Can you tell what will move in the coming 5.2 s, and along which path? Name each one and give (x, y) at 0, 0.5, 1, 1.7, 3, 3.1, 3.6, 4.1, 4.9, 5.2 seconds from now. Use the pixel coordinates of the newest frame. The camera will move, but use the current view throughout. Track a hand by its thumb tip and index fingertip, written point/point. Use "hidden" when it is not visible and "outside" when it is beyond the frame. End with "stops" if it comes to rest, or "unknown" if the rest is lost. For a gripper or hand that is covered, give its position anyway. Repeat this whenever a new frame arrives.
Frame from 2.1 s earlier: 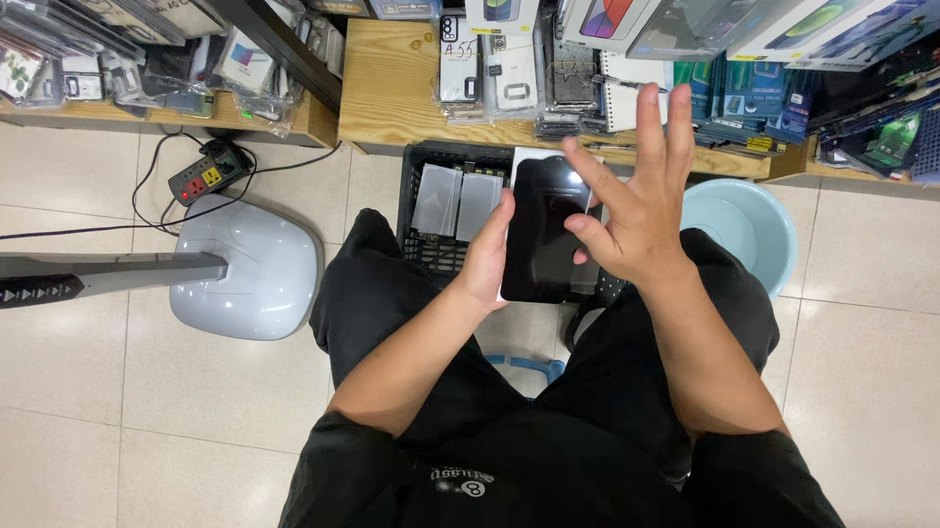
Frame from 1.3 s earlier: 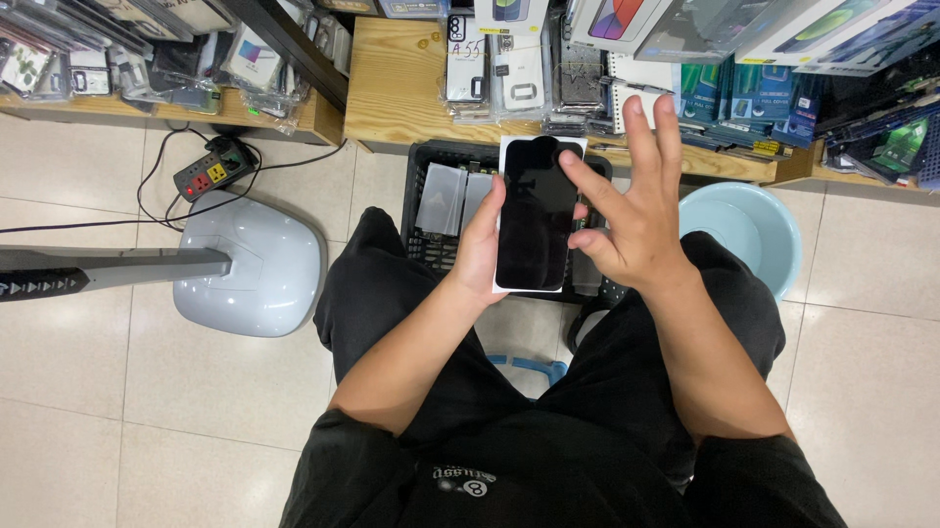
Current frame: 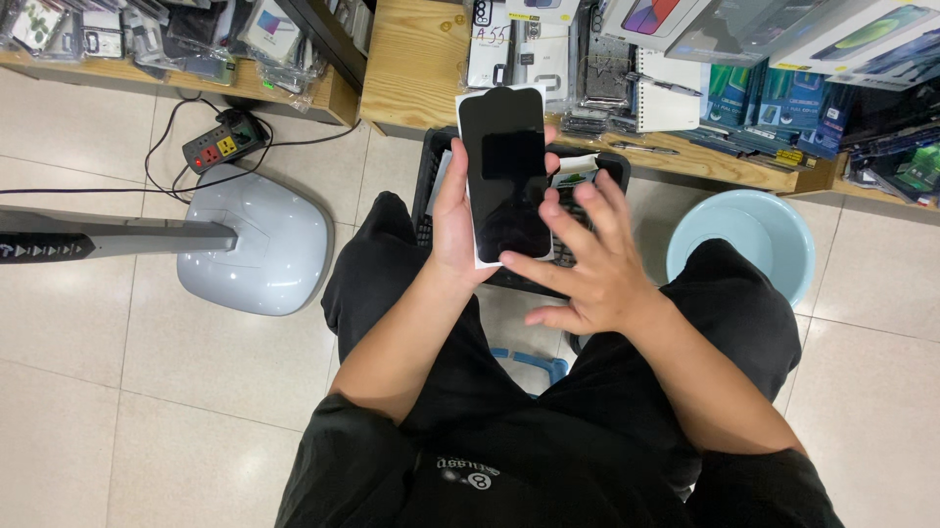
black glass screen protector with gold logo: (507, 175) (493, 169) (572, 207) (615, 184) (725, 157) (720, 159) (623, 207) hidden hidden hidden
white translucent paper sleeve: (502, 180) (486, 173) (569, 212) (574, 221) (587, 267) (588, 264) (593, 265) (582, 246) (557, 184) (488, 138)
left hand: (455, 142)/(548, 134) (438, 141)/(530, 121) (527, 183)/(583, 170) (562, 195)/(583, 203) (595, 247)/(600, 216) (593, 245)/(596, 219) (595, 231)/(588, 216) (584, 214)/(575, 201) (554, 161)/(548, 156) (466, 108)/(474, 108)
right hand: (531, 322)/(504, 257) (534, 303)/(525, 256) (531, 241)/(554, 191) (590, 205)/(654, 132) (749, 191)/(799, 74) (742, 193)/(787, 75) (693, 188)/(650, 116) (647, 186)/(594, 168) (588, 170)/(587, 146) (632, 138)/(630, 113)

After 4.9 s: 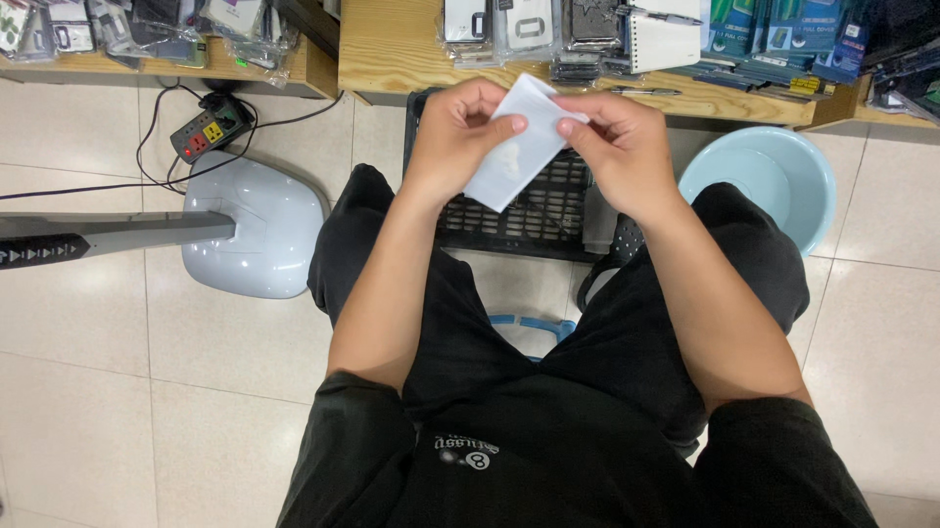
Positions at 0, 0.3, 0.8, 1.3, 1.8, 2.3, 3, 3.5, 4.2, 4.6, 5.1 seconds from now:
white translucent paper sleeve: (520, 142) (461, 99) (448, 140) (441, 154) stops
white translucent paper sleeve: (487, 157) (487, 157) (487, 157) (487, 157) (486, 156) (521, 59) (587, 133) (577, 147) (572, 167) (589, 175) (586, 230)
black glass screen protector with gold logo: hidden hidden hidden hidden hidden hidden hidden hidden (570, 161) (578, 166) (576, 194)
left hand: (523, 117)/(518, 112) (440, 68)/(449, 68) (428, 131)/(423, 118) (488, 166)/(465, 145) (487, 174)/(460, 162) (505, 82)/(495, 89) (548, 161)/(539, 122) (564, 180)/(563, 177) (567, 195)/(563, 192) (576, 203)/(570, 199) (532, 155)/(632, 199)
right hand: (562, 123)/(560, 97) (604, 82)/(603, 55) (589, 109)/(583, 93) (572, 108)/(559, 98) (577, 108)/(566, 97) (583, 104)/(583, 85) (615, 106)/(609, 97) (598, 111)/(600, 99) (576, 141)/(584, 133) (629, 104)/(627, 118) (621, 120)/(619, 132)

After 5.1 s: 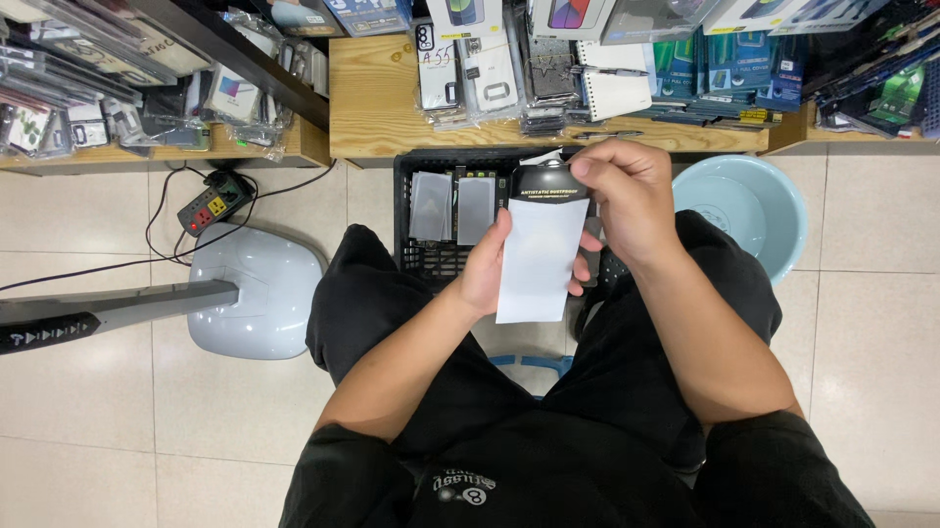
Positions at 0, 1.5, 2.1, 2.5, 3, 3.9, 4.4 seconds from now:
white translucent paper sleeve: (539, 260) (542, 258) (514, 244) (492, 232) (494, 240) (491, 236) (496, 244)
black glass screen protector with gold logo: (543, 229) (553, 225) (521, 241) (499, 225) (504, 234) (501, 227) (507, 235)
left hand: (498, 198)/(594, 229) (516, 193)/(591, 213) (496, 201)/(547, 204) (461, 191)/(524, 184) (470, 205)/(534, 206) (467, 195)/(523, 179) (478, 206)/(533, 209)
right hand: (574, 161)/(575, 171) (574, 152)/(574, 165) (541, 172)/(534, 164) (520, 275)/(485, 203) (542, 251)/(514, 167) (517, 269)/(496, 185) (528, 240)/(514, 153)

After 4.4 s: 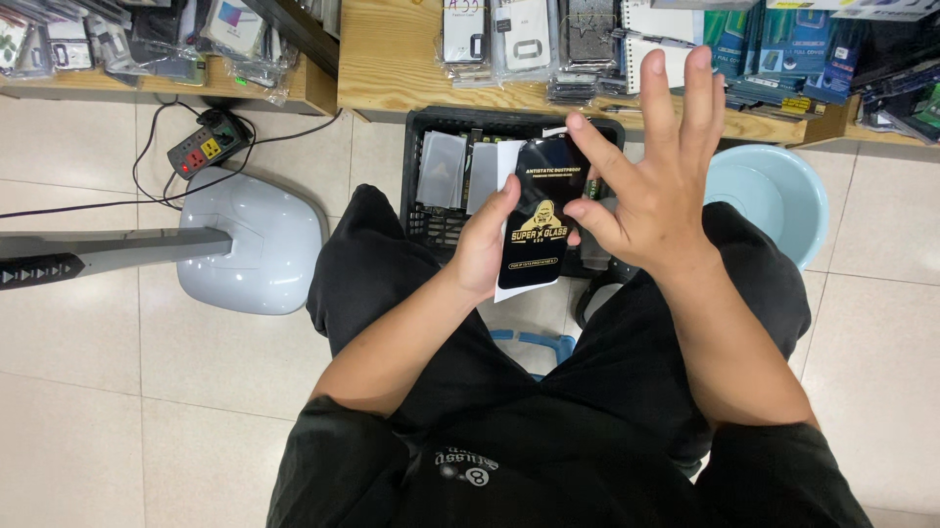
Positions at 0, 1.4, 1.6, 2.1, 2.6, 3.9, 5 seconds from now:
white translucent paper sleeve: (529, 220) (502, 195) (493, 187) (499, 192) (480, 185) (580, 172) (557, 128)
black glass screen protector with gold logo: (540, 211) (507, 192) (498, 185) (507, 190) (493, 185) (588, 182) (570, 151)
left hand: (513, 176)/(572, 185) (460, 137)/(543, 130) (449, 133)/(539, 130) (457, 136)/(537, 131) (439, 133)/(523, 129) (560, 223)/(569, 163) (534, 173)/(512, 139)
right hand: (569, 221)/(566, 120) (541, 278)/(515, 198) (533, 286)/(507, 214) (511, 298)/(483, 229) (500, 319)/(472, 268) (612, 151)/(638, 112) (610, 142)/(634, 121)

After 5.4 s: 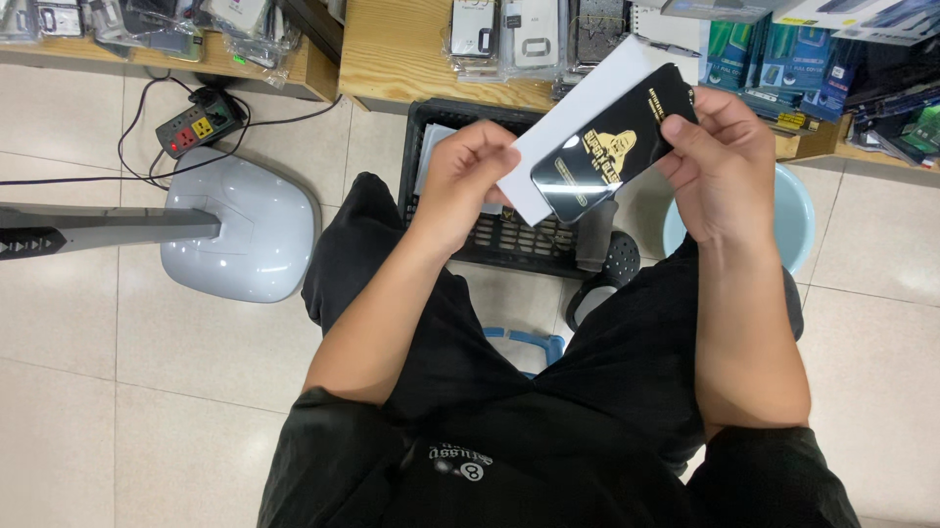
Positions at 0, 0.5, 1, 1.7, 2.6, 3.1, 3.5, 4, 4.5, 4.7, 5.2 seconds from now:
white translucent paper sleeve: (576, 131) (565, 141) (596, 195) (581, 187) (561, 222) (571, 204) (569, 212) (525, 171) (507, 163) (500, 158) (517, 168)
black glass screen protector with gold logo: (614, 144) (608, 178) (584, 198) (589, 180) (574, 202) (567, 212) (566, 223) (530, 183) (515, 176) (506, 168) (524, 182)
left hand: (517, 157)/(526, 157) (544, 168)/(559, 132) (580, 211)/(593, 165) (579, 215)/(586, 156) (534, 162)/(609, 199) (541, 165)/(606, 173) (544, 182)/(614, 191) (488, 142)/(565, 143) (469, 133)/(555, 131) (459, 128)/(546, 120) (474, 143)/(567, 133)
right hand: (665, 123)/(677, 98) (655, 145)/(659, 114) (606, 156)/(615, 115) (616, 145)/(641, 130) (615, 164)/(611, 136) (591, 225)/(573, 148) (599, 248)/(578, 152) (515, 303)/(493, 210) (512, 308)/(485, 229) (525, 312)/(494, 235) (649, 183)/(612, 160)

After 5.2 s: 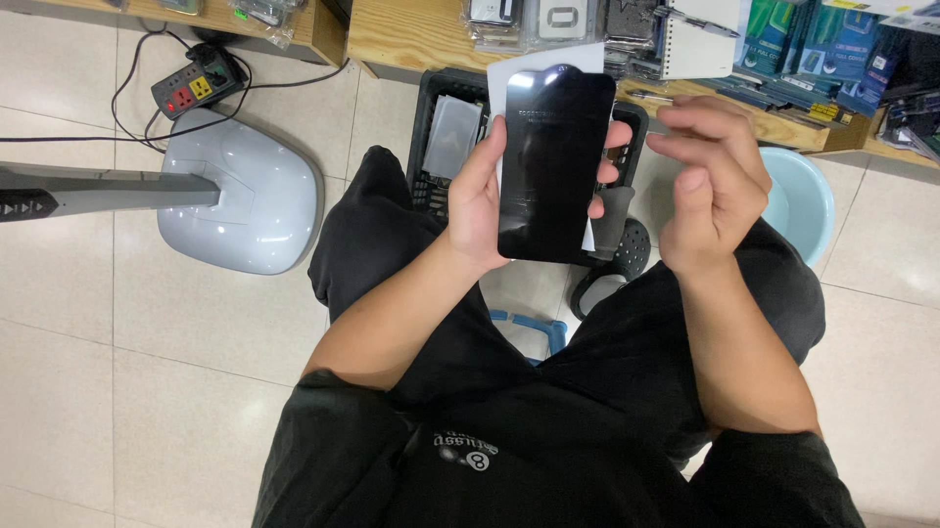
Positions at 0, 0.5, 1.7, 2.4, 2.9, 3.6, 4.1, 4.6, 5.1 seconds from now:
white translucent paper sleeve: (546, 148) (539, 140) (578, 166) (597, 209) (608, 197) (614, 202) (605, 196) (606, 190) (605, 213)
black glass screen protector with gold logo: (552, 164) (551, 157) (636, 169) (680, 133) (802, 84) (789, 81) (737, 95) (668, 117) (644, 159)
left hand: (502, 118)/(603, 112) (505, 115)/(596, 101) (564, 145)/(592, 147) (610, 192)/(603, 170) (604, 191)/(600, 155) (604, 198)/(609, 164) (602, 189)/(596, 157) (600, 186)/(590, 164) (609, 208)/(607, 190)
right hand: (698, 173)/(652, 145) (659, 153)/(633, 144) (664, 163)/(655, 162) (742, 122)/(727, 140) (873, 107)/(811, 147) (849, 116)/(792, 150) (803, 116)/(766, 140) (727, 116)/(712, 138) (691, 122)/(717, 59)

